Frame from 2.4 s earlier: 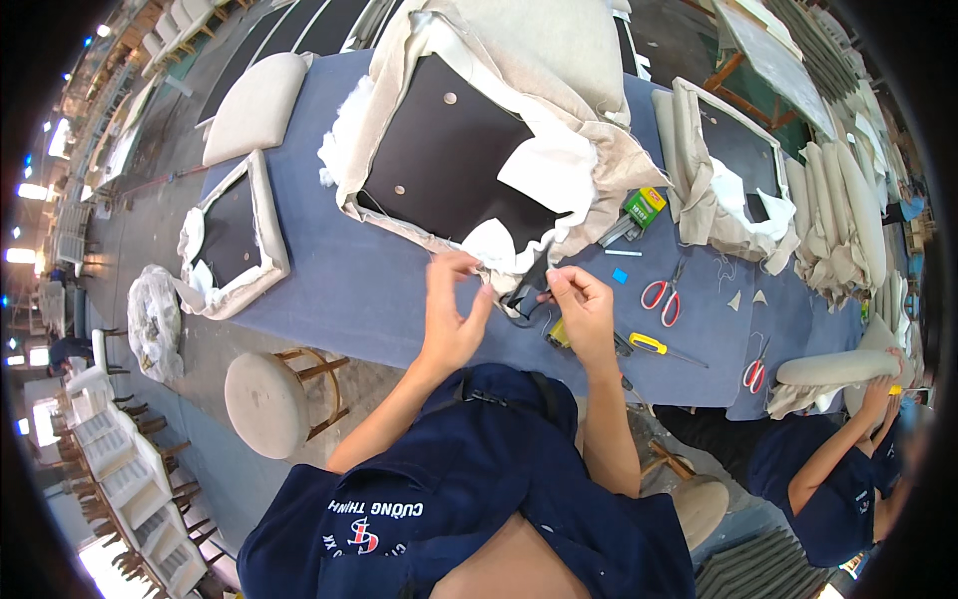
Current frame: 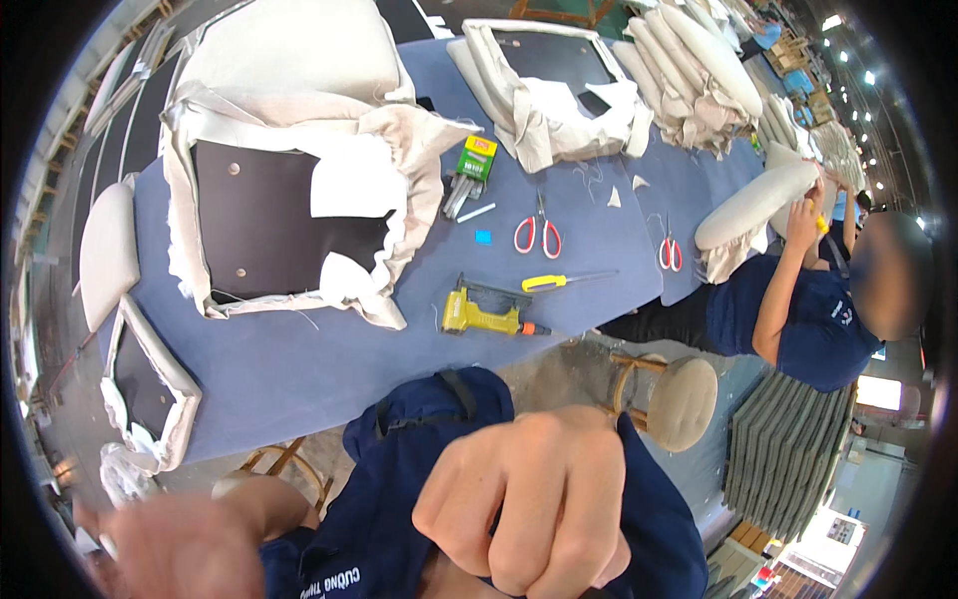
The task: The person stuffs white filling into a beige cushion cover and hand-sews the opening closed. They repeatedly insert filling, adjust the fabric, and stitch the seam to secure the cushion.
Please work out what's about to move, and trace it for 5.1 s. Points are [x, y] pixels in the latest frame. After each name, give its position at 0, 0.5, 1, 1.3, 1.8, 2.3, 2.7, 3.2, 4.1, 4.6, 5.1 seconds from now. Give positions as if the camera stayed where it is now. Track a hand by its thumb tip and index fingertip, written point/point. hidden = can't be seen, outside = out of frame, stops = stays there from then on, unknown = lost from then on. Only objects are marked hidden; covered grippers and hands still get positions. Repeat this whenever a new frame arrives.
beige seat cushion with black backing: [292, 210] [276, 202] [290, 264] [324, 316] [365, 306] [363, 312] [376, 304] [370, 306] [374, 319] [377, 320] [405, 307]
long metal upholstery needle: hidden hidden [328, 148] [388, 322] hidden hidden hidden hidden hidden [739, 379] [599, 350]
left hand: [175, 554]/[124, 533] [183, 172]/[176, 168] [294, 330]/[239, 298] [352, 415]/[267, 311] [407, 449]/[377, 346] [421, 453]/[402, 356] [433, 452]/[422, 363] [409, 459]/[391, 376] [384, 480]/[373, 434] [362, 467]/[338, 421] [311, 471]/[272, 403]
right hand: [632, 598]/[542, 595] [400, 288]/[396, 307] [376, 239]/[361, 198] [389, 333]/[383, 309] [439, 386]/[445, 374] [437, 375]/[450, 359] [458, 377]/[467, 362] [580, 273]/[574, 269] [427, 435]/[444, 431] [702, 494]/[620, 459] outside/[575, 583]

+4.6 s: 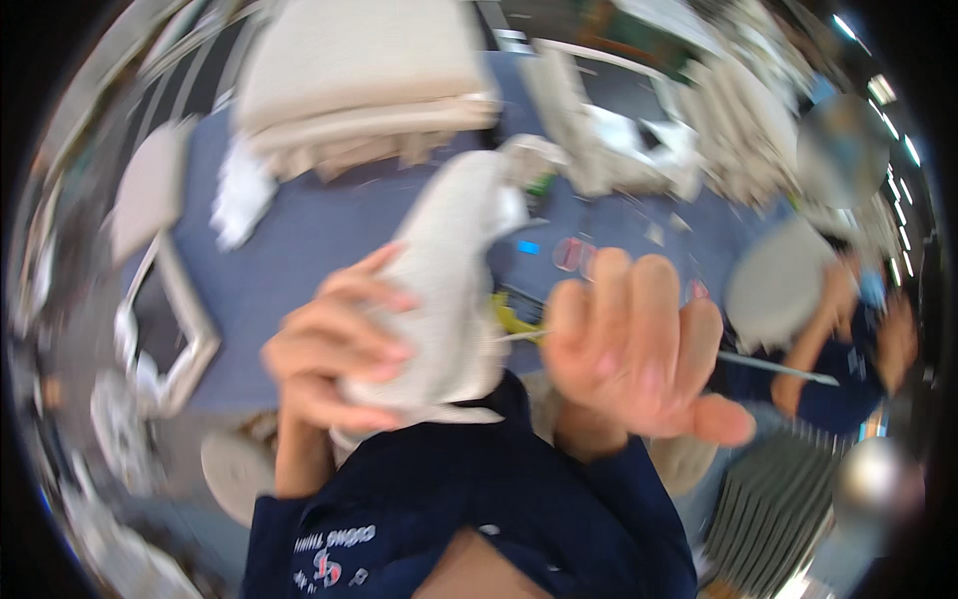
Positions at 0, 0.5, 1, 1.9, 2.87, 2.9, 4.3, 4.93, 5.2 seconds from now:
beige seat cushion with black backing: [442, 285] [480, 276] [423, 273] [379, 278] [311, 265] [311, 267] [305, 295] [255, 337] [255, 337]
long metal upholstery needle: [763, 365] [648, 329] [545, 300] hidden hidden hidden hidden [272, 88] [289, 84]
tuft of white filling: hidden hidden hidden hidden hidden hidden [637, 147] [219, 175] [227, 166]
left hand: [398, 425]/[388, 373] [343, 424]/[319, 349] [426, 381]/[377, 317] [389, 372]/[326, 273] [187, 264]/[162, 234] [187, 266]/[162, 237] [195, 328]/[199, 269] [211, 178]/[213, 176] [228, 162]/[209, 153]
right hand: [725, 472]/[658, 428] [685, 579]/[635, 511] [480, 334]/[467, 256] [474, 255]/[431, 225] [440, 283]/[447, 300] [435, 281]/[442, 295] [629, 124]/[614, 108] [235, 149]/[245, 147] [252, 177]/[255, 157]

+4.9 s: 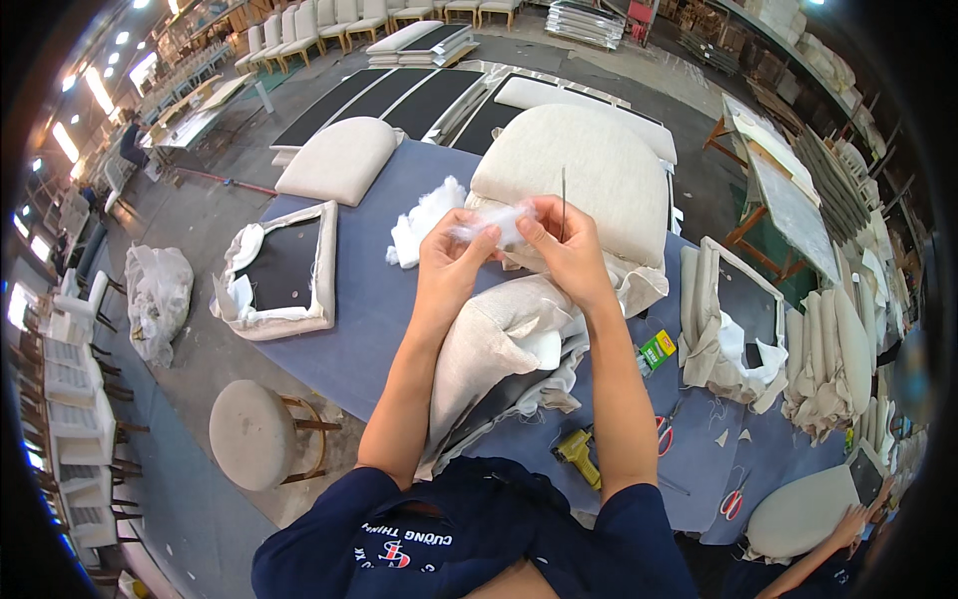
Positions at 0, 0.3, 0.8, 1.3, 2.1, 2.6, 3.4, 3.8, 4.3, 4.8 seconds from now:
beige seat cushion with black backing: [501, 359] [501, 359] [501, 359] [501, 359] [551, 366] [550, 341] [522, 340] [523, 347] [529, 350] [530, 354]
long metal upholstery needle: [564, 198] [577, 204] [600, 217] [561, 229] hidden hidden [544, 370] [544, 375] [546, 380] [545, 386]
tuft of white filling: [494, 226] [505, 226] [548, 250] [544, 249] [619, 342] [543, 356] [530, 347] [521, 359] [518, 369] [515, 378]
left hand: [492, 225]/[489, 223] [511, 224]/[494, 204] [537, 258]/[533, 206] [481, 247]/[501, 223] [469, 356]/[472, 318] [524, 366]/[463, 307] [518, 358]/[458, 303] [520, 371]/[463, 307] [525, 387]/[469, 315] [525, 396]/[477, 321]
right hand: [518, 219]/[517, 220] [522, 250]/[524, 235] [543, 239]/[542, 242] [547, 238]/[552, 240] [591, 333]/[611, 314] [559, 379]/[561, 353] [561, 399]/[561, 390] [562, 401]/[563, 395] [559, 397]/[553, 398] [554, 403]/[553, 401]

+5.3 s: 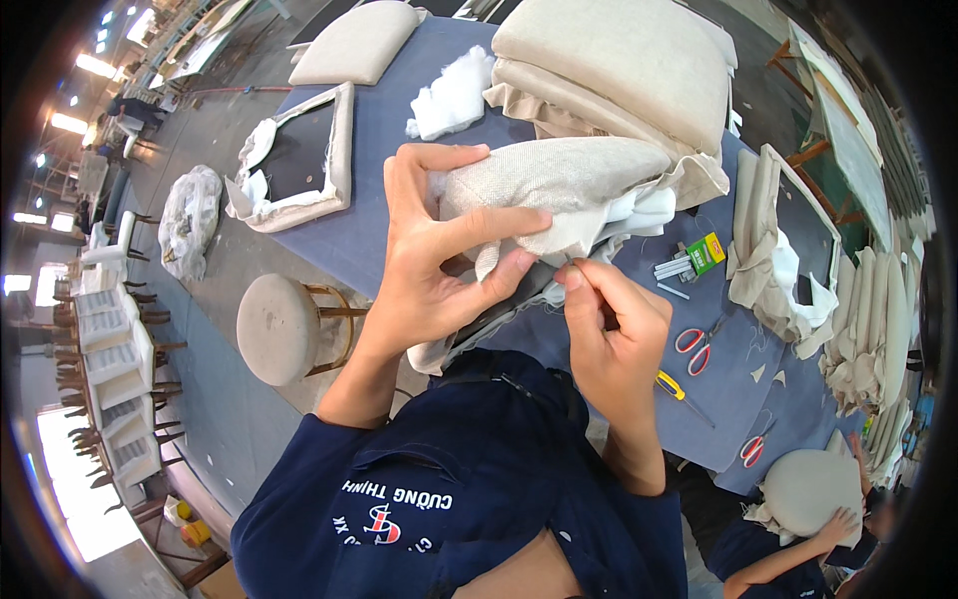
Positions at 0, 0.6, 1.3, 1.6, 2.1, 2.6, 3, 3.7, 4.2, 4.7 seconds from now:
beige seat cushion with black backing: [539, 210] [581, 260] [598, 310] [591, 312] [593, 309] [598, 309] [608, 306] [614, 310] [610, 296] [623, 310]
long metal upholstery needle: [566, 261] hidden hidden hidden hidden hidden hidden hidden hidden [727, 369]
left hand: [518, 264]/[530, 216] [562, 345]/[570, 199] [563, 426]/[616, 277] [565, 437]/[623, 293] [573, 447]/[636, 313] [575, 450]/[639, 308] [592, 436]/[645, 291] [590, 444]/[646, 316] [582, 418]/[609, 317] [558, 427]/[625, 353]
right hand: [572, 276]/[572, 275] [621, 338]/[616, 329] [649, 399]/[645, 400] [654, 406]/[647, 405] [653, 412]/[657, 414] [652, 412]/[655, 413] [670, 411]/[675, 417] [658, 421]/[666, 426] [763, 385]/[749, 369] [652, 371]/[689, 338]

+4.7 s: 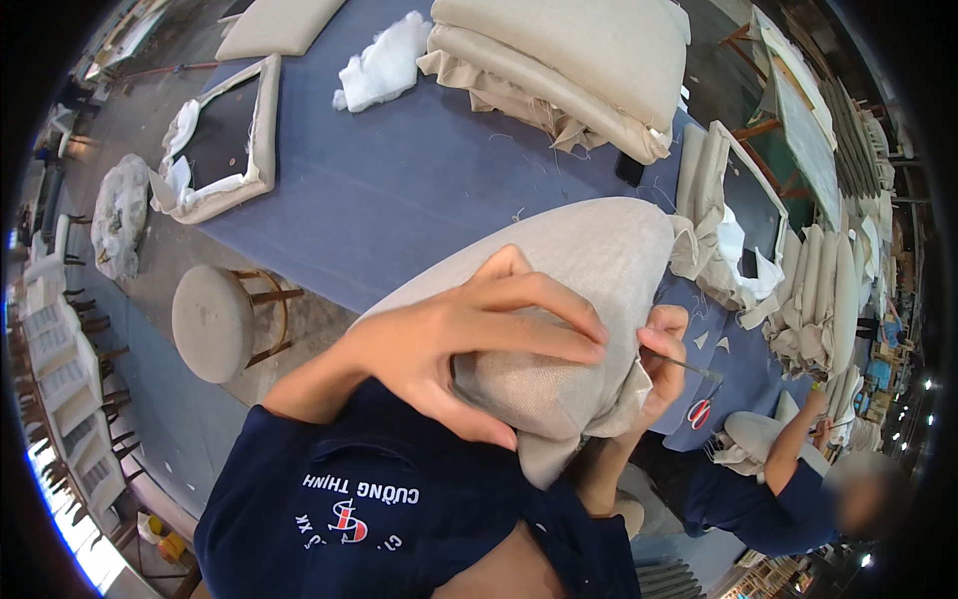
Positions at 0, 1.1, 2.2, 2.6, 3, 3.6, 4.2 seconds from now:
beige seat cushion with black backing: [569, 299] [546, 304] [556, 295] [569, 302] [569, 304] [575, 301] [532, 269]
long metal upholstery needle: [681, 364] [686, 372] [687, 359] [683, 366] [678, 366] [678, 366] [587, 325]
left hand: [512, 440]/[578, 361] [519, 428]/[523, 380] [525, 444]/[566, 395] [520, 436]/[545, 401] [510, 447]/[548, 397] [511, 441]/[511, 412] [441, 345]/[436, 277]
right hand: [603, 365]/[641, 331] [609, 391]/[629, 334] [609, 385]/[628, 319] [603, 389]/[622, 323] [598, 389]/[619, 320] [593, 389]/[615, 320] [596, 352]/[602, 319]

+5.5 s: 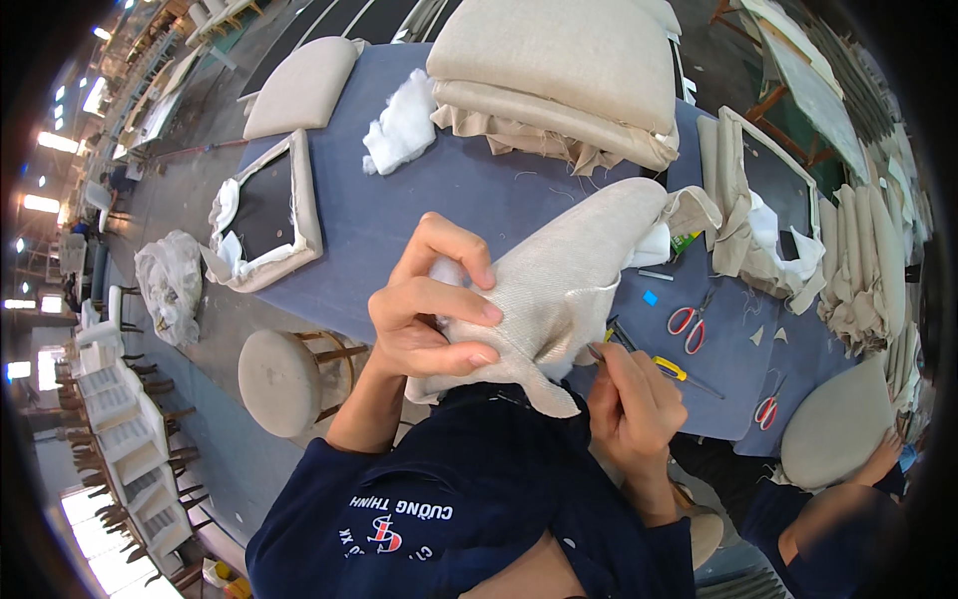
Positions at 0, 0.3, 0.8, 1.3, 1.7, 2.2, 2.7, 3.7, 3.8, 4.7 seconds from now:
beige seat cushion with black backing: [554, 285] [568, 302] [562, 308] [562, 313] [570, 308] [576, 314] [571, 319] [581, 304] stops
small wad of white filling: [448, 276] [476, 299] hidden hidden hidden hidden hidden hidden hidden hidden
left hand: [502, 369]/[492, 316] [532, 398]/[528, 345] [550, 424]/[547, 347] [555, 436]/[568, 364] [568, 425]/[582, 357] [568, 441]/[584, 373] [558, 443]/[575, 379] [572, 419]/[586, 355] [571, 422]/[585, 359] [569, 444]/[601, 379]
right hand: [601, 369]/[598, 345] [604, 380]/[602, 361] [641, 411]/[627, 391] [627, 406]/[618, 398] [648, 409]/[645, 390] [652, 431]/[643, 407] [634, 417]/[626, 419] [647, 408]/[650, 389] [645, 408]/[647, 389] [640, 406]/[643, 399]

